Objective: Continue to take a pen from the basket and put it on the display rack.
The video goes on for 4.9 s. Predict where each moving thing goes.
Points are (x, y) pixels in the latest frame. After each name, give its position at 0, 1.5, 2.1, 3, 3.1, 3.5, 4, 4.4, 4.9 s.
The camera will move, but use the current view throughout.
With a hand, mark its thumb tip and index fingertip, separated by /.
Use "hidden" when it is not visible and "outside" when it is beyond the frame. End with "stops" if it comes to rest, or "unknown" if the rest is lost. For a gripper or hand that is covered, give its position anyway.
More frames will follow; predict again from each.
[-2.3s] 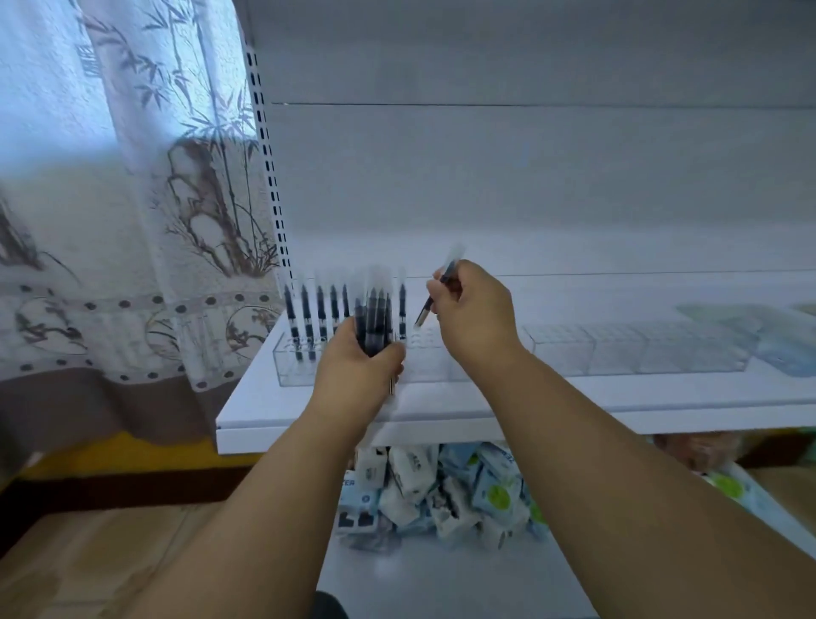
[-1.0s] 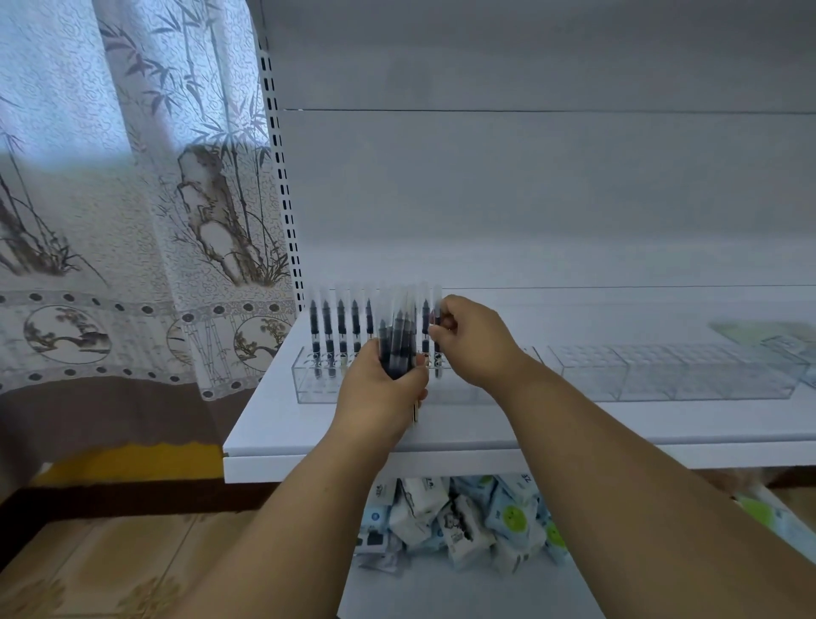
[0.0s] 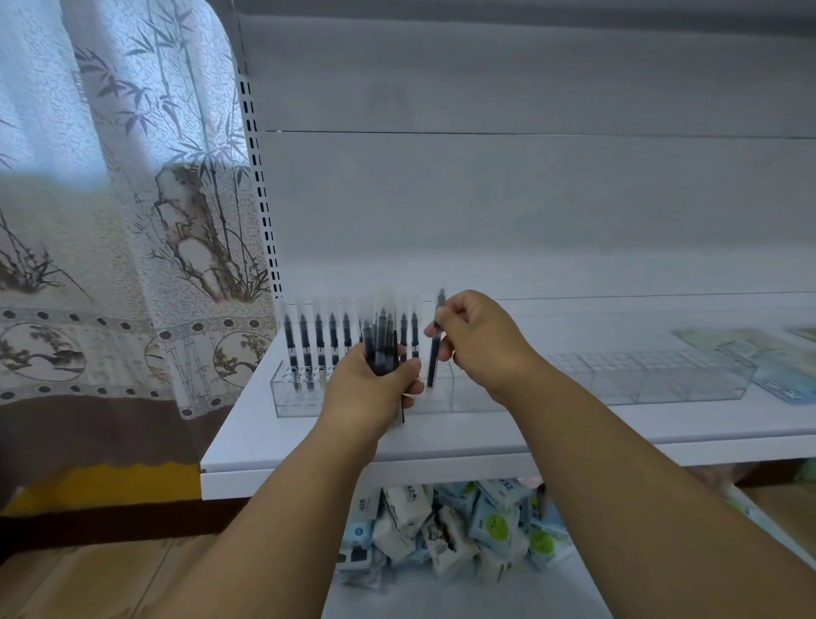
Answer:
first bunch of black pens: (381, 345) (383, 349) (390, 347) (389, 348) (389, 348) (406, 345) stops
black pen with clear cap: hidden hidden hidden hidden hidden (426, 369) (467, 336) (468, 327) (458, 342)
left hand: (414, 358)/(404, 352) (416, 366)/(406, 358) (420, 363)/(418, 355) (416, 366)/(408, 358) (417, 366)/(409, 358) (437, 366)/(439, 357) (430, 365)/(431, 360) stops
right hand: (444, 307)/(436, 317) (430, 337)/(436, 331) (450, 301)/(442, 318) (448, 325)/(449, 323) (446, 333)/(450, 334) (426, 321)/(423, 340) (478, 296)/(477, 315) (470, 299)/(473, 312) (451, 322)/(459, 331)

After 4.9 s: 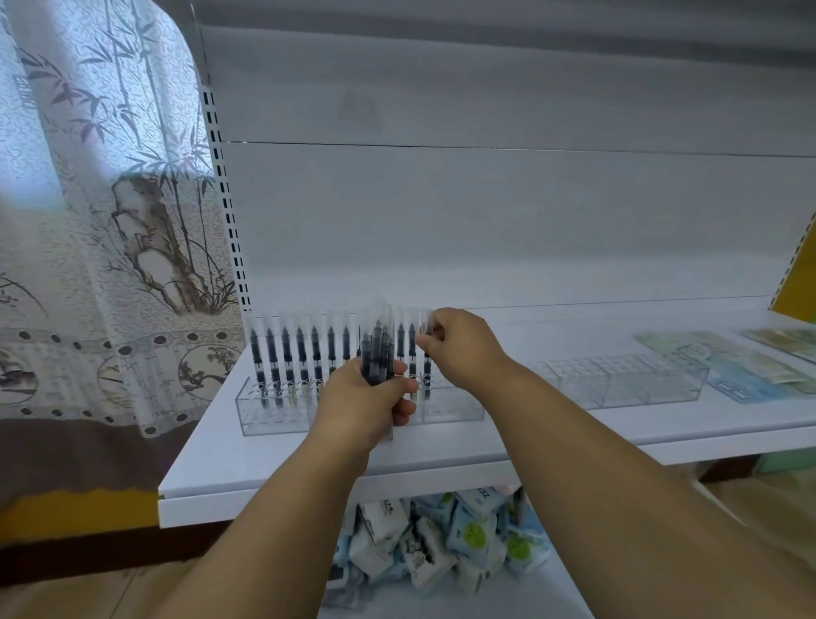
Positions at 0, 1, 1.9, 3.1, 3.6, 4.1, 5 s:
first bunch of black pens: (377, 357) (387, 361) (394, 358) (401, 362) (404, 365) (422, 362) (413, 363)
black pen with clear cap: hidden (460, 330) (442, 345) stops
black pen with clear cap: hidden hidden hidden hidden hidden (439, 382) (471, 329)
left hand: (402, 383)/(401, 371) (414, 375)/(417, 375) (420, 377)/(426, 374) (427, 381)/(431, 381) (431, 385)/(435, 384) (451, 380)/(462, 378) (436, 382)/(448, 378)
right hand: (421, 333)/(429, 342) (471, 303)/(473, 312) (444, 319)/(450, 326) (469, 330)/(470, 333) (458, 349)/(460, 345) (433, 340)/(433, 361) (476, 300)/(475, 317)

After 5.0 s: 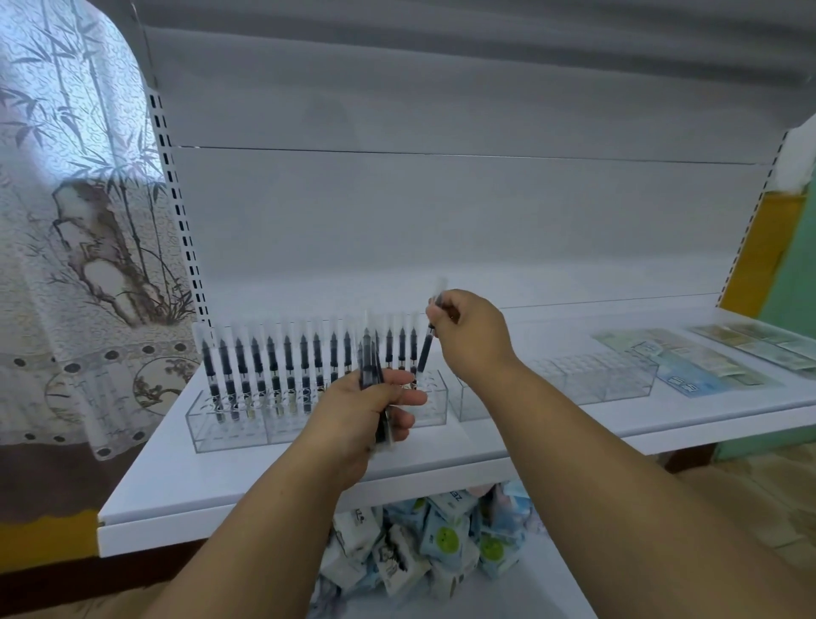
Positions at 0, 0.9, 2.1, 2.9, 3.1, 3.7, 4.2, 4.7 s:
first bunch of black pens: (371, 370) (363, 372) (74, 422) (107, 428) (117, 427) (157, 420) (139, 423) (112, 419)
black pen with clear cap: (430, 334) (427, 356) stops
black pen with clear cap: hidden hidden (175, 384) (203, 376) (204, 384) (184, 379) stops
black pen with clear cap: hidden hidden hidden hidden hidden (161, 410) (207, 378) (220, 374)
left hand: (395, 389)/(407, 384) (391, 388)/(402, 383) (115, 408)/(147, 419) (149, 427)/(171, 424) (159, 428)/(180, 425) (194, 440)/(205, 428) (174, 419)/(205, 418) (150, 412)/(178, 412)
right hand: (434, 305)/(434, 322) (429, 336)/(439, 330) (188, 384)/(195, 373) (202, 367)/(211, 368) (207, 380)/(220, 390) (170, 398)/(170, 411) (216, 343)/(222, 353) (226, 345)/(236, 357)

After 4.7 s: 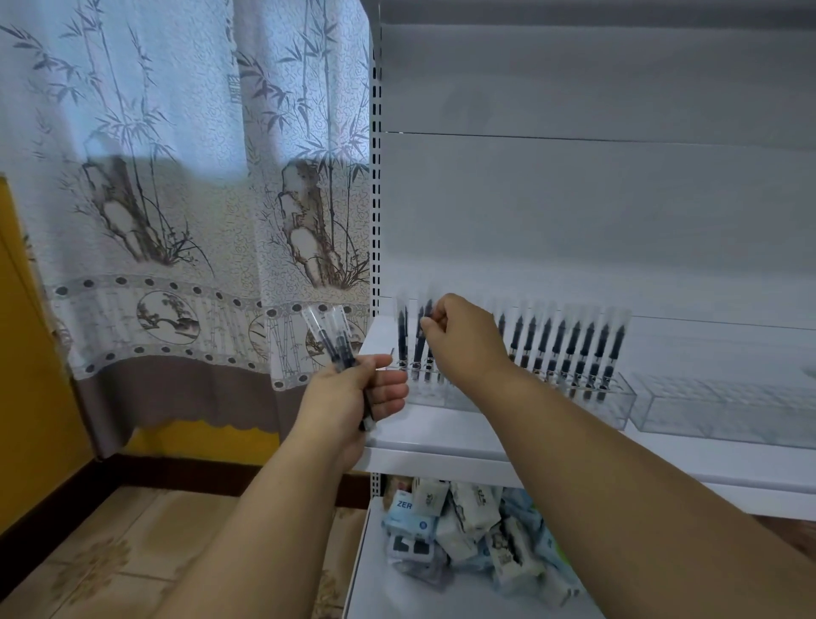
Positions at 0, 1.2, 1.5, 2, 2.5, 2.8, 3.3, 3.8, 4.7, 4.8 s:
first bunch of black pens: (342, 359) (382, 363) (369, 357) (374, 360) (377, 361) (418, 367) (393, 356) (396, 359) hidden hidden
black pen with clear cap: hidden (435, 340) (452, 313) (438, 334) (432, 338) stops
black pen with clear cap: hidden hidden hidden hidden hidden (427, 361) (459, 321) (445, 341) stops
left hand: (367, 359)/(388, 364) (418, 367)/(438, 377) (404, 366)/(421, 365) (407, 370)/(426, 370) (410, 371)/(429, 373) (450, 380)/(461, 389) (417, 363)/(438, 374) (419, 366)/(440, 378) (432, 378)/(449, 378) (431, 379)/(450, 380)
right hand: (428, 313)/(434, 325) (453, 296)/(446, 314) (472, 276)/(469, 291) (447, 307)/(453, 328) (437, 307)/(461, 329) (424, 338)/(429, 356) (471, 288)/(471, 302) (445, 317)/(465, 341) (495, 284)/(493, 299) (489, 287)/(487, 300)

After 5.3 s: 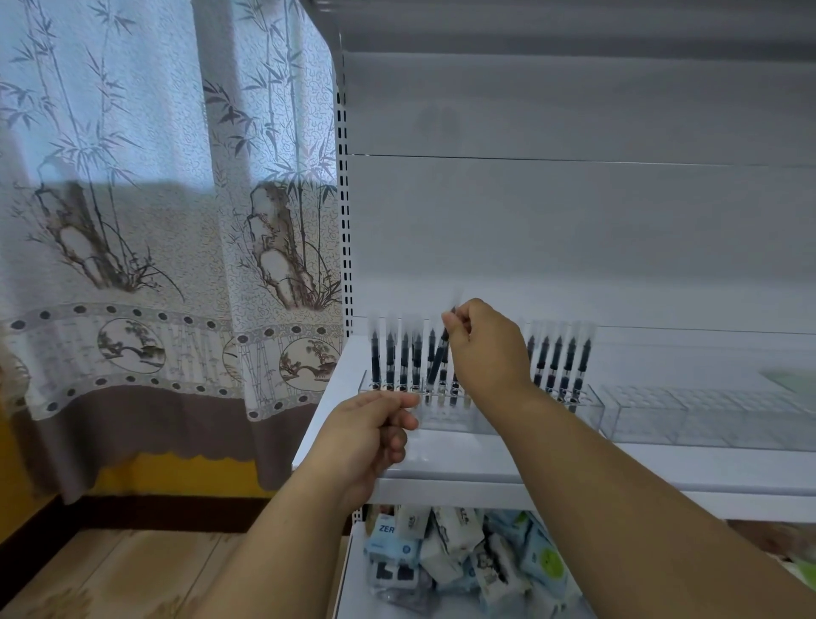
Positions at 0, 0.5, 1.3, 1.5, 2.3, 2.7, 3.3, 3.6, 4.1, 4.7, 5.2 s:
black pen with clear cap: (441, 351) (429, 368) hidden hidden hidden hidden hidden hidden hidden hidden hidden
left hand: (400, 405)/(417, 402) (402, 403)/(418, 404) (205, 515)/(221, 493) outside outside outside outside outside outside outside outside/(300, 579)
right hand: (450, 308)/(456, 330) (426, 337)/(439, 353) (250, 469)/(260, 445) (142, 599)/(152, 566) outside outside outside outside outside outside outside

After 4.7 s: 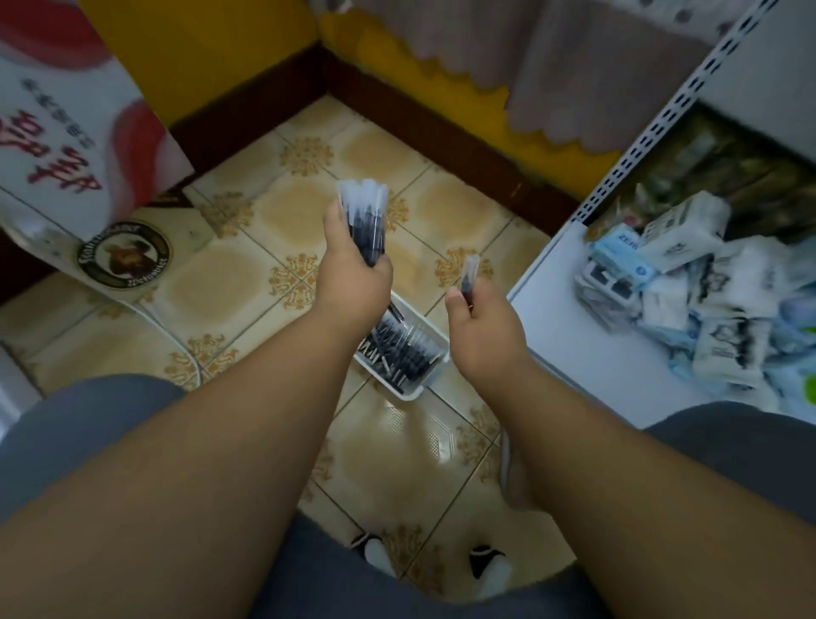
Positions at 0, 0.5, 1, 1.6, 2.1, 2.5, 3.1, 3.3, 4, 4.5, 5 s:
second bunch of black pens: (366, 232) outside hidden hidden hidden hidden hidden hidden hidden hidden hidden
black pen with clear cap: (468, 291) outside hidden hidden hidden hidden hidden hidden hidden hidden hidden
left hand: (383, 252)/(334, 191) outside unknown
right hand: (452, 282)/(452, 297) outside unknown

